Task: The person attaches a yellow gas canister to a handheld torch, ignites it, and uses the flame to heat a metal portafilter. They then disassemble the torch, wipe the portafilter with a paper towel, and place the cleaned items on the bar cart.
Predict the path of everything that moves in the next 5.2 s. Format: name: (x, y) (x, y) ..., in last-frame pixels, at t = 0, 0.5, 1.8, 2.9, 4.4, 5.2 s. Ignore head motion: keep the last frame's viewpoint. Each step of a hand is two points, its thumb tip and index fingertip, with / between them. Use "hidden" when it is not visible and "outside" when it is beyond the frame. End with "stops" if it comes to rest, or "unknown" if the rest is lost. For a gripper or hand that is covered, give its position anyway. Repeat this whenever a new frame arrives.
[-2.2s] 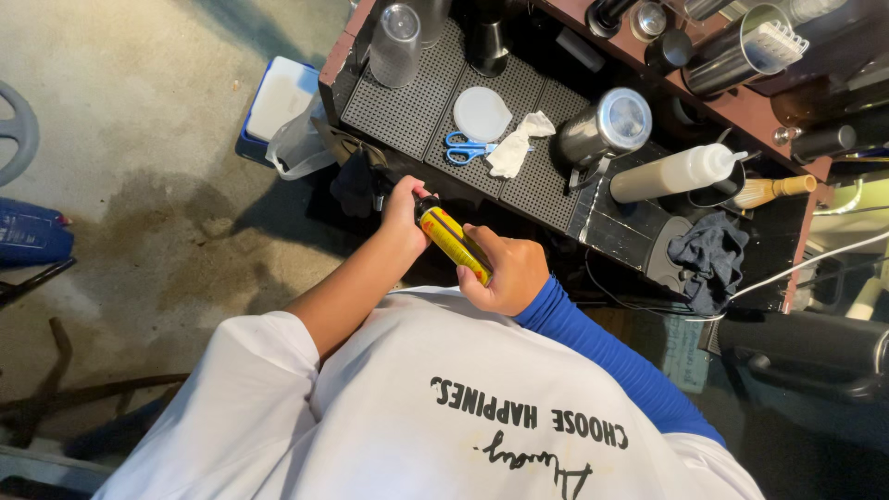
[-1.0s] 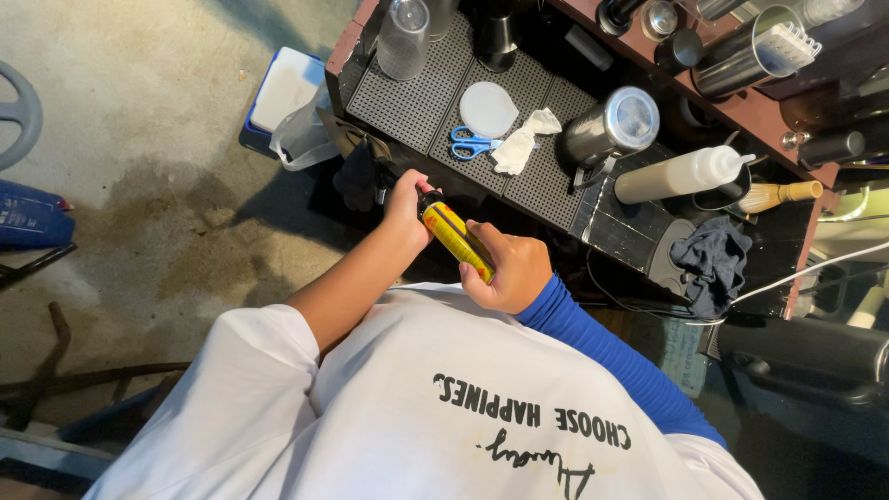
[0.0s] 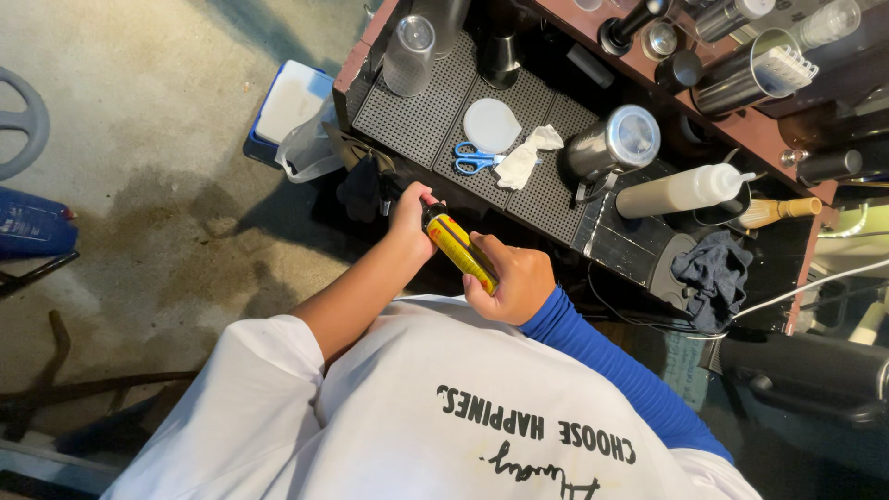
yellow gas canister: (463, 253) (466, 255) (466, 255) (462, 250) (462, 256) (758, 321)
black handheld torch: (426, 211) (429, 212) (427, 204) (418, 207) (412, 219) (438, 232)
left hand: (427, 187)/(423, 200) (429, 190)/(424, 201) (434, 184)/(430, 194) (422, 182)/(414, 196) (411, 195)/(411, 207) (434, 208)/(435, 211)
right hand: (471, 276)/(474, 239) (472, 278)/(477, 239) (475, 277)/(476, 238) (467, 278)/(474, 237) (469, 282)/(475, 238) (687, 279)/(744, 256)

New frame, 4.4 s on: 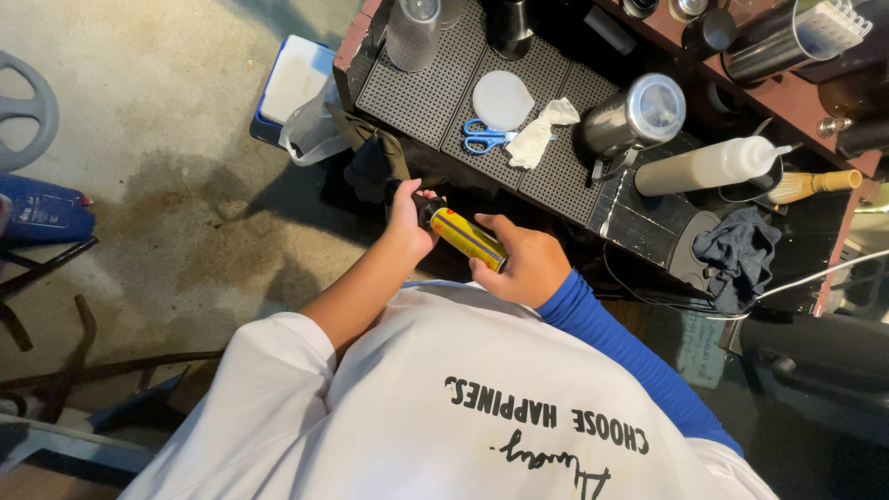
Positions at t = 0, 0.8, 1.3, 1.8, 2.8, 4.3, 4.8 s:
yellow gas canister: (469, 240) (778, 299) (640, 222) (671, 244) (592, 240) (555, 258) (547, 255)
black handheld torch: (421, 206) (447, 217) (481, 190) (486, 186) (497, 168) (498, 191) (493, 190)
left hand: (419, 180)/(420, 193) (442, 193)/(443, 196) (483, 182)/(491, 180) (482, 162)/(490, 174) (506, 156)/(519, 157) (515, 172)/(504, 187) (509, 172)/(498, 188)
right hand: (477, 266)/(481, 221) (701, 256)/(762, 230) (667, 231)/(683, 204) (705, 261)/(712, 237) (603, 270)/(633, 246) (565, 284)/(564, 237) (562, 282)/(559, 235)

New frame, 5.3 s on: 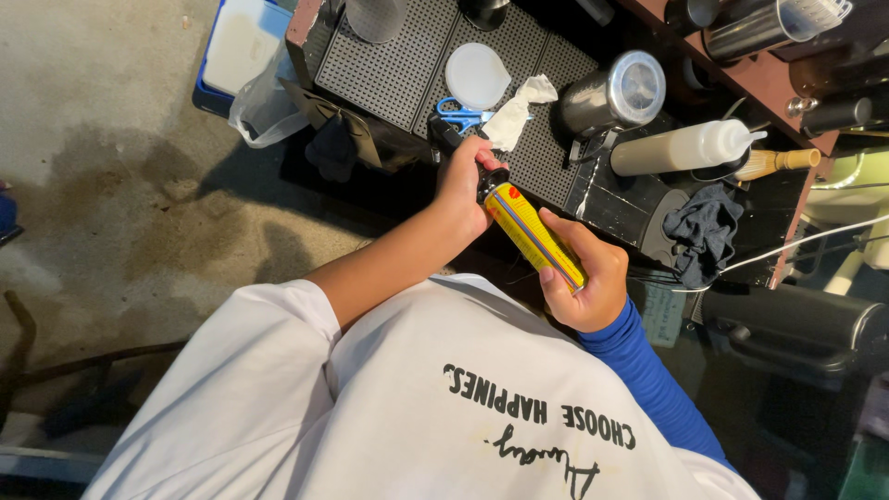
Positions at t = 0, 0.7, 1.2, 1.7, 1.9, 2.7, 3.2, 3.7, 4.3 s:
yellow gas canister: (533, 237) (537, 241) (546, 248) (560, 253) (583, 255) (671, 244) (664, 232) (651, 220) (651, 212)
black handheld torch: (471, 160) (471, 164) (467, 172) (475, 166) (490, 165) (543, 159) (538, 170) (537, 172) (541, 166)
left hand: (488, 140)/(476, 158) (485, 144)/(473, 161) (488, 148)/(472, 165) (494, 147)/(480, 162) (510, 143)/(496, 157) (562, 139)/(548, 156) (556, 149)/(541, 164) (551, 147)/(540, 161) (556, 141)/(542, 156)
right hand: (547, 265)/(549, 215) (547, 270)/(551, 218) (558, 277)/(559, 223) (566, 284)/(572, 227) (589, 287)/(594, 231) (679, 275)/(680, 222) (669, 259)/(666, 213) (653, 247)/(654, 208) (650, 236)/(655, 198)

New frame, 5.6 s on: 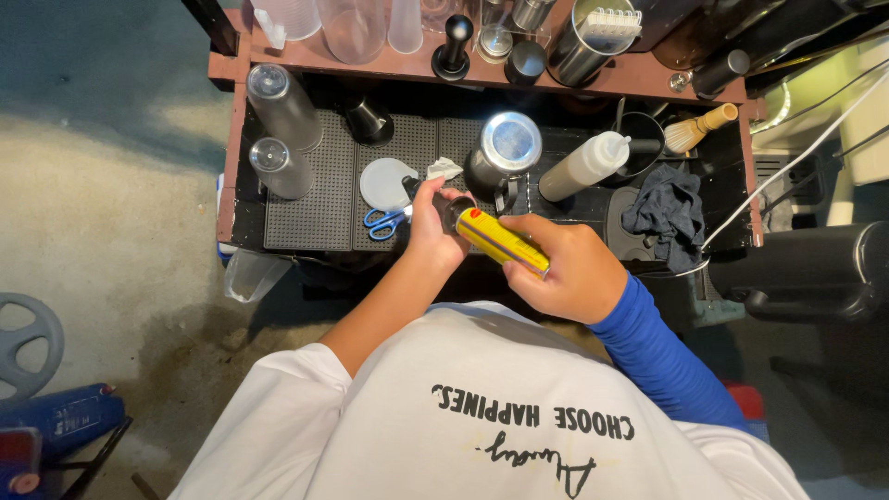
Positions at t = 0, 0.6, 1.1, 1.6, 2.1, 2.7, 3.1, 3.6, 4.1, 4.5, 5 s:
yellow gas canister: (503, 243) (530, 206) (515, 221) (516, 187) (452, 184) (410, 170) (445, 124) (445, 122) (382, 137) (384, 144) (365, 165)
black handheld torch: (439, 204) (446, 202) (437, 218) (433, 206) (409, 232) (392, 234) (365, 228) (397, 235) (389, 239) (391, 237) (383, 238)
left hand: (440, 180)/(440, 198) (438, 182)/(457, 187) (439, 194)/(450, 210) (435, 238)/(415, 216) (426, 243)/(413, 228) (416, 249)/(407, 224) (389, 231)/(374, 223) (421, 248)/(408, 225) (416, 253)/(397, 221) (417, 256)/(400, 216) (418, 245)/(398, 217)
right hand: (515, 268)/(507, 220) (510, 221)/(524, 183) (466, 237)/(459, 202) (460, 212)/(449, 182) (405, 228)/(407, 185) (405, 175)/(383, 175) (443, 109)/(420, 123) (454, 100)/(421, 107) (375, 124)/(358, 117) (378, 144)/(360, 127) (346, 180)/(349, 152)

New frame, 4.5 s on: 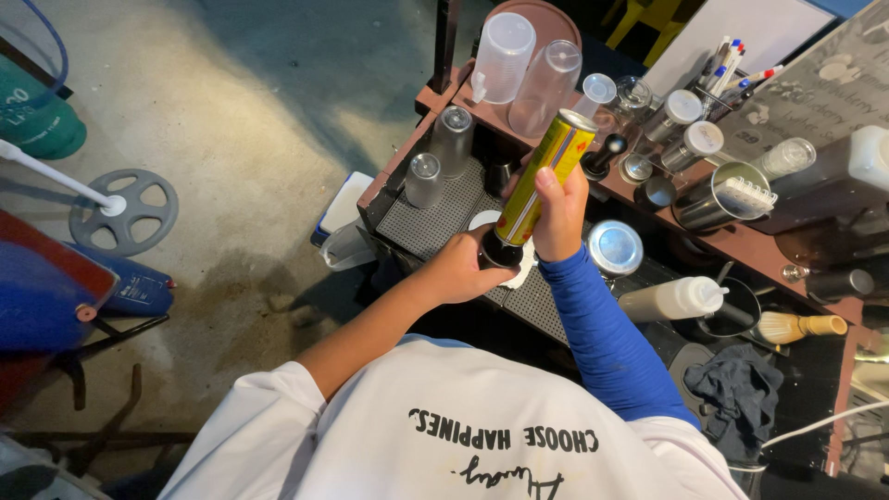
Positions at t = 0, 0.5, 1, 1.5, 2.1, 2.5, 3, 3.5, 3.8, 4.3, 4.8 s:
yellow gas canister: (545, 178) (521, 186) (513, 193) (508, 197) stops
black handheld torch: (500, 251) (486, 254) (481, 257) stops
left hand: (514, 274)/(514, 241) (511, 273)/(505, 245) (504, 272)/(499, 241) (503, 275)/(498, 246) stops
right hand: (544, 174)/(532, 162) (507, 187)/(512, 175) (494, 196)/(500, 180) (488, 204)/(493, 182) (486, 205)/(493, 185) (482, 210)/(488, 196) stops

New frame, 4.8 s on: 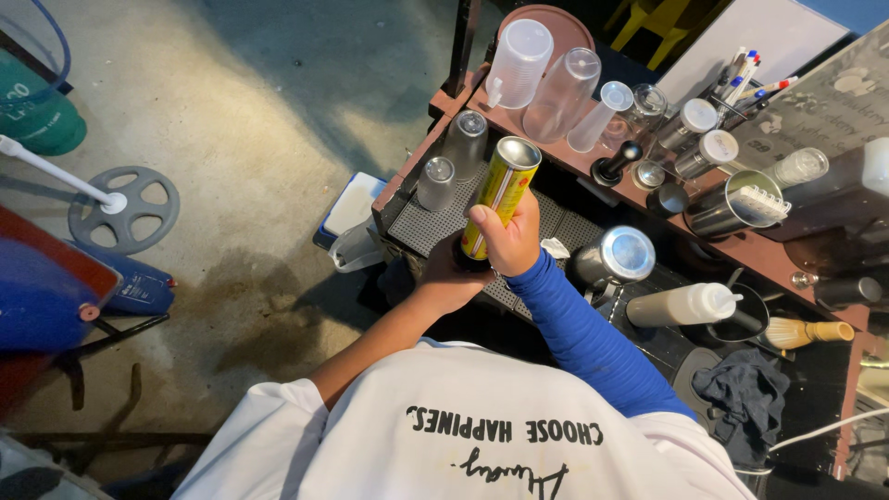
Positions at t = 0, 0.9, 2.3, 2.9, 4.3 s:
yellow gas canister: (500, 197) (505, 192) (512, 190) (551, 171) (544, 243)
black handheld torch: (469, 257) (473, 255) (476, 251) (476, 248) (407, 238)
left hand: (496, 271)/(488, 245) (503, 268)/(495, 241) (502, 268)/(494, 239) (496, 268)/(485, 226) (394, 175)/(402, 190)
right hand: (475, 210)/(477, 199) (483, 203)/(484, 194) (488, 200)/(485, 189) (565, 158)/(532, 162) (570, 220)/(531, 236)

